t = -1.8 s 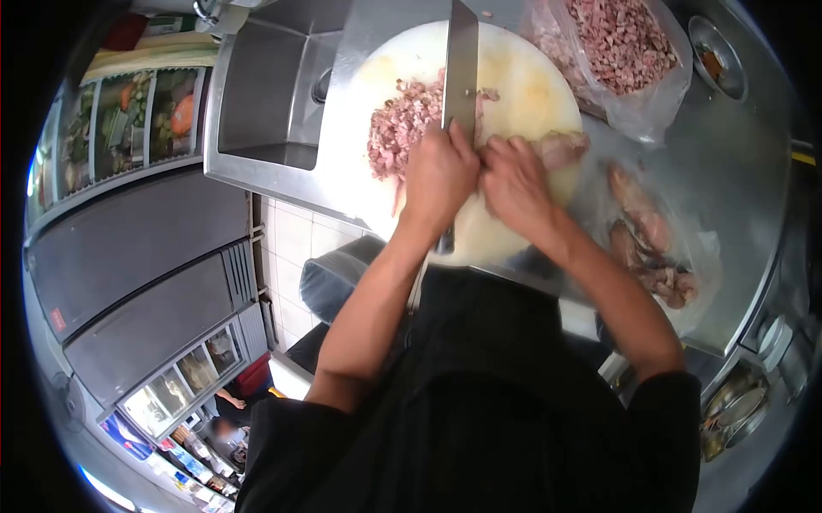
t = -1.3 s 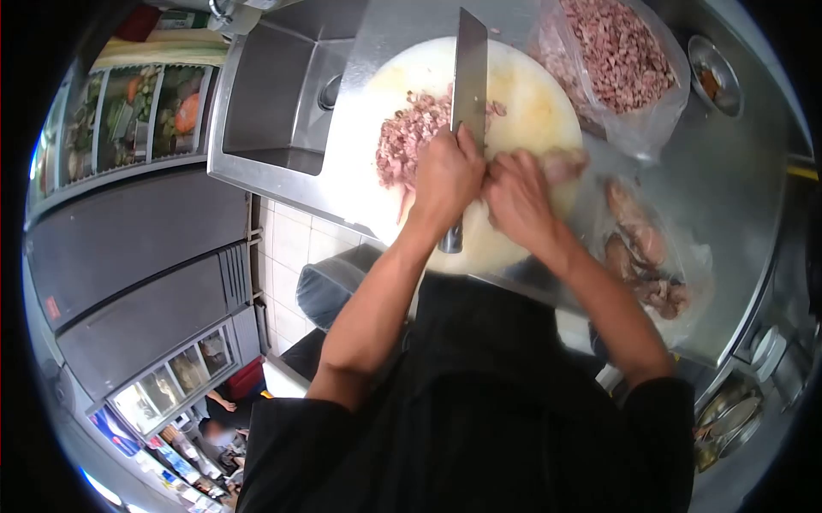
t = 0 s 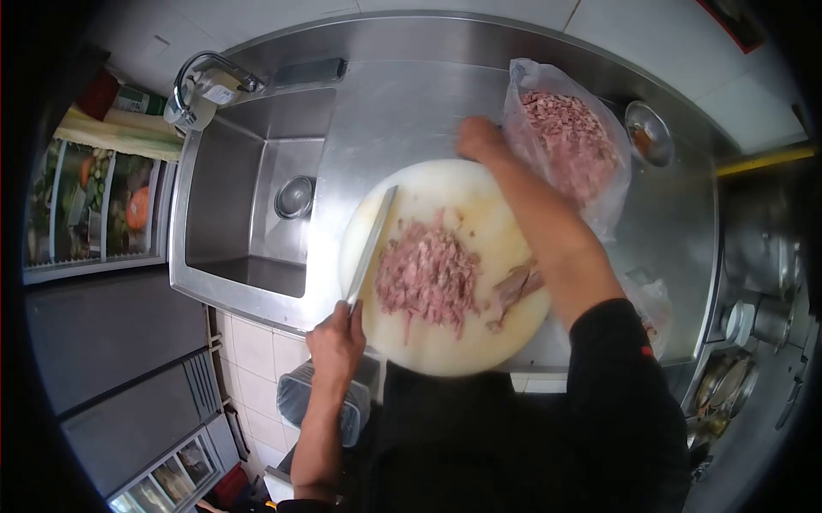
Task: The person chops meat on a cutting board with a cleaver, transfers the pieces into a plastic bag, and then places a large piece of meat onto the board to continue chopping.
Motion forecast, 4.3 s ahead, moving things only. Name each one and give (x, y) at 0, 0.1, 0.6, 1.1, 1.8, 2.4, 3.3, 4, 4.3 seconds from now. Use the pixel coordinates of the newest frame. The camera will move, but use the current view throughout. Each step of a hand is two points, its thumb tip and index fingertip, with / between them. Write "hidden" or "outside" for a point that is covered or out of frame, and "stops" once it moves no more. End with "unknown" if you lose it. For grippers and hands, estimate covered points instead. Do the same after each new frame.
steel cleaver: (367, 256) (375, 255) (402, 236) (336, 270) (362, 344) (378, 373) (385, 383) (386, 379) (336, 325)
left hand: (357, 308)/(349, 319) (365, 305)/(354, 315) (368, 271)/(356, 272) (318, 306)/(318, 328) (337, 387)/(326, 395) (355, 409)/(347, 416) (358, 425)/(348, 429) (359, 416)/(350, 418) (325, 352)/(331, 368)
right hand: (466, 137)/(464, 133) (459, 122)/(456, 115) (477, 321)/(476, 303) (449, 309)/(457, 282) (439, 352)/(436, 347) (442, 358)/(445, 361) (442, 358)/(447, 360) (441, 355)/(448, 351) (393, 327)/(443, 278)

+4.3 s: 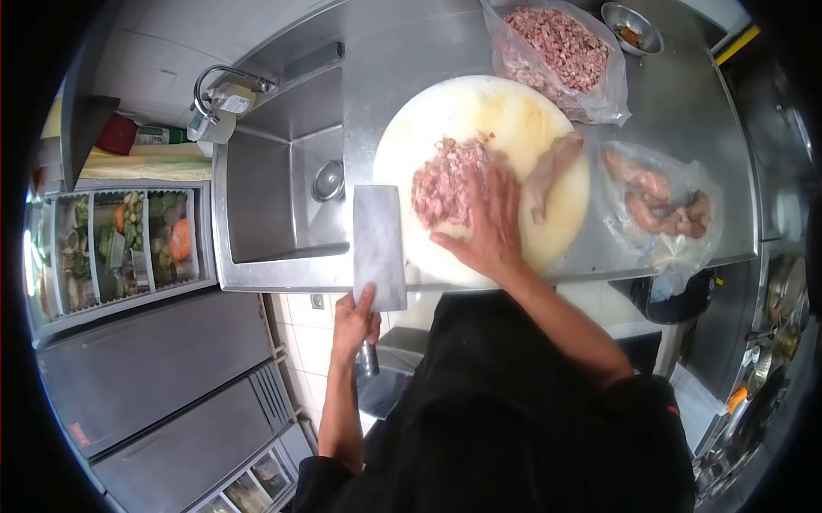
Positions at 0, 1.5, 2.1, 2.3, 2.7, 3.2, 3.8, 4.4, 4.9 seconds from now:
steel cleaver: (379, 253) (563, 75) (527, 78) (534, 69) (440, 118) (363, 207) (381, 238) (405, 225) (392, 187)
pile of diced meat: (455, 183) (449, 169) (449, 169) (449, 169) (449, 169) (449, 169) (449, 169) (446, 167) (438, 181)
left hand: (371, 283)/(380, 302) (557, 81)/(555, 98) (518, 99)/(519, 112) (526, 87)/(524, 98) (438, 162)/(436, 182) (374, 251)/(384, 273) (393, 285)/(406, 300) (416, 280)/(414, 292) (385, 240)/(378, 248)
right hand: (435, 237)/(471, 170) (543, 37)/(549, 17) (535, 37)/(531, 19) (525, 29)/(520, 17) (551, 24)/(545, 19) (575, 28)/(580, 34) (577, 13)/outside (484, 157)/(485, 118) (448, 202)/(445, 172)

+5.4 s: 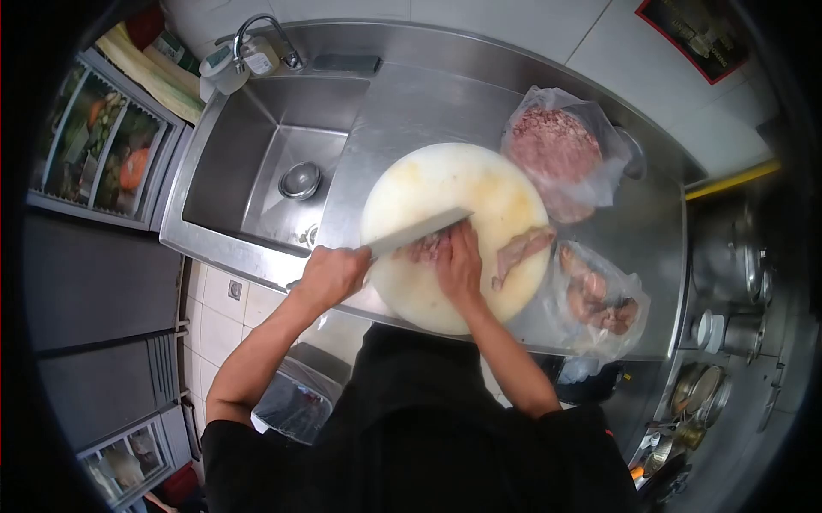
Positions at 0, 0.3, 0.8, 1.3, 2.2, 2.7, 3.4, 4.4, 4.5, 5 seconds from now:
steel cleaver: (408, 235) (348, 238) (378, 274) (409, 284) (550, 149) (397, 233) (384, 261) (429, 265) (444, 257) (444, 256)
large piece of meat: (520, 251) (520, 251) (520, 251) (520, 251) (520, 251) (514, 255) (489, 244) (465, 263) stops
left hand: (369, 261)/(356, 260) (331, 265)/(335, 284) (367, 305)/(370, 325) (404, 315)/(407, 332) (542, 167)/(533, 181) (391, 272)/(390, 292) (379, 300)/(378, 313) (416, 312)/(407, 329) (430, 305)/(418, 319) (429, 299)/(418, 309)
right hand: (443, 239)/(452, 221) (440, 222)/(447, 201) (408, 244)/(428, 213) (408, 247)/(415, 231) (581, 123)/(582, 119) (521, 262)/(516, 232) (490, 292)/(488, 288) (464, 262)/(465, 253) stops

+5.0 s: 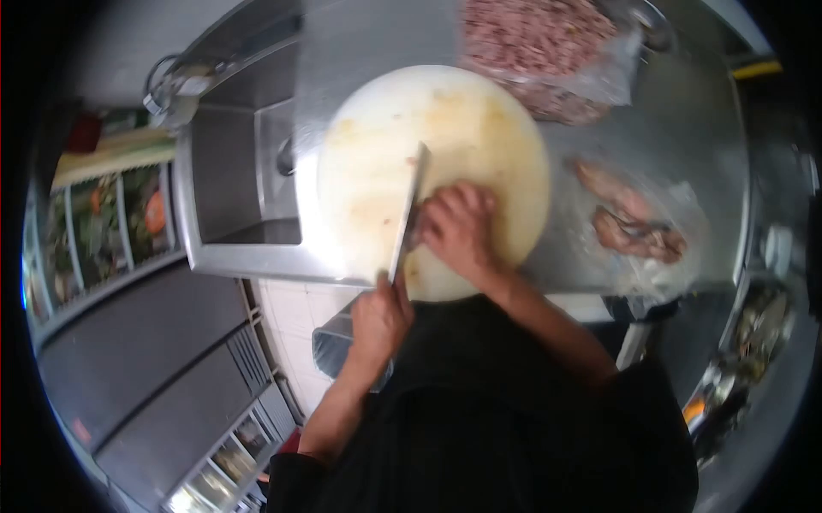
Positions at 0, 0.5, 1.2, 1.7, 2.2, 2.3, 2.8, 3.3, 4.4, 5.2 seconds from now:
steel cleaver: (407, 218) (414, 155) (415, 178) (422, 156) (422, 186) (421, 210) (423, 195) (426, 203) (428, 186) (436, 140)
large piece of meat: (437, 215) (441, 217) (442, 205) (446, 209) (447, 205) (449, 204) (452, 205) (454, 201) (458, 200) (464, 194)
left hand: (397, 277)/(390, 288) (400, 206)/(388, 229) (401, 237)/(392, 246) (413, 209)/(396, 237) (408, 248)/(398, 257) (412, 256)/(403, 261) (409, 256)/(394, 275) (413, 262)/(402, 271) (418, 240)/(408, 257) (431, 191)/(422, 199)
right hand: (428, 225)/(427, 212) (436, 219)/(434, 206) (441, 205)/(438, 195) (444, 209)/(442, 202) (440, 203)/(439, 194) (444, 207)/(445, 198) (443, 210)/(443, 197) (443, 209)/(442, 199) (447, 213)/(445, 194) (458, 201)/(456, 186)

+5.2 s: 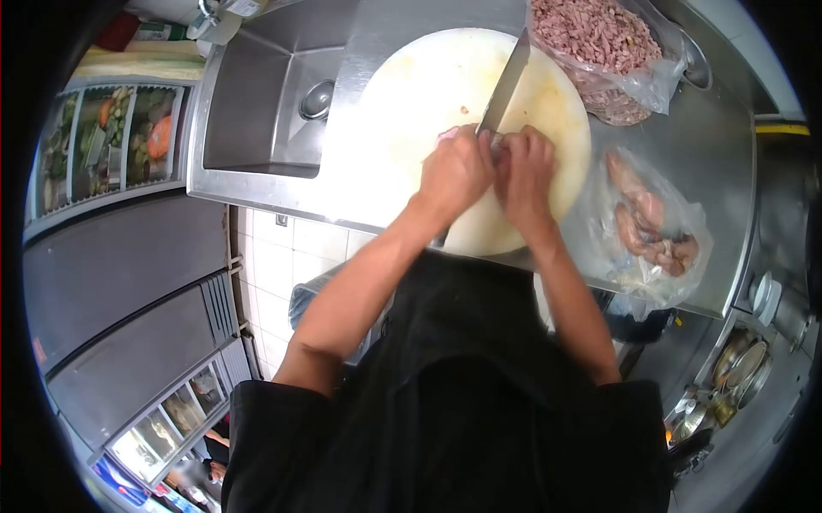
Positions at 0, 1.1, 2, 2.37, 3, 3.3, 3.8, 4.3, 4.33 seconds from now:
steel cleaver: (501, 90) (486, 142) (493, 133) (493, 141) (493, 157) (495, 149) (521, 85) (496, 151) (495, 150)
large piece of meat: (506, 154) (495, 167) (508, 168) (503, 172) (505, 172) (507, 163) (524, 165) (506, 170) (506, 170)
left hand: (486, 134)/(471, 144) (467, 188)/(450, 206) (477, 174)/(459, 206) (475, 194)/(461, 210) (471, 214)/(454, 232) (472, 210)/(457, 221) (511, 120)/(489, 145) (474, 202)/(454, 224) (476, 200)/(456, 222)
right hand: (501, 157)/(504, 141) (487, 170)/(493, 154) (508, 167)/(510, 150) (500, 172)/(503, 153) (502, 164)/(507, 155) (500, 156)/(507, 148) (513, 173)/(518, 153) (513, 176)/(508, 159) (514, 175)/(509, 158)

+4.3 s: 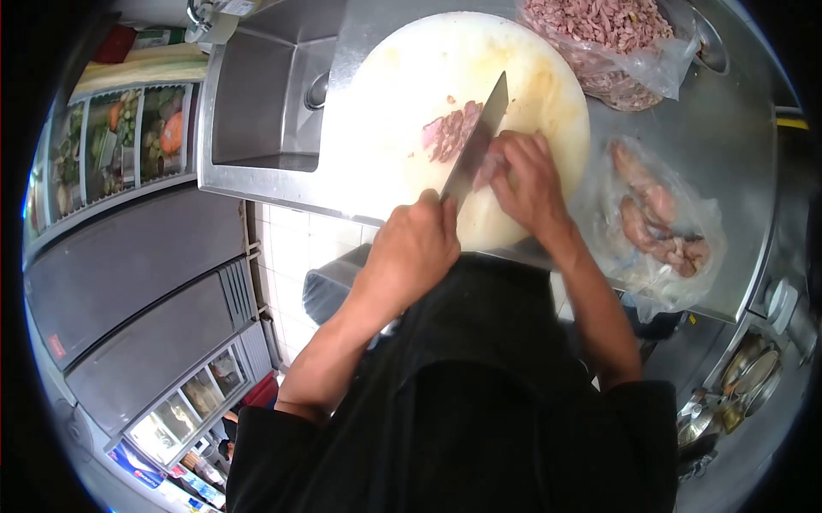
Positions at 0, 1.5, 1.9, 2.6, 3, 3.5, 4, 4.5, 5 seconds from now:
steel cleaver: (474, 144) (479, 153) (505, 92) (507, 107) (521, 61) (489, 138) (513, 96) (493, 135) (509, 110)
large piece of meat: (493, 163) (497, 157) (502, 155) (504, 149) (504, 150) (505, 151) (505, 153) stops
left hand: (453, 199)/(434, 221) (455, 211)/(439, 219) (485, 142)/(467, 162) (484, 167)/(470, 174) (501, 103)/(488, 113) (460, 199)/(442, 213) (489, 149)/(475, 151) (462, 195)/(446, 207) (482, 168)/(468, 165)

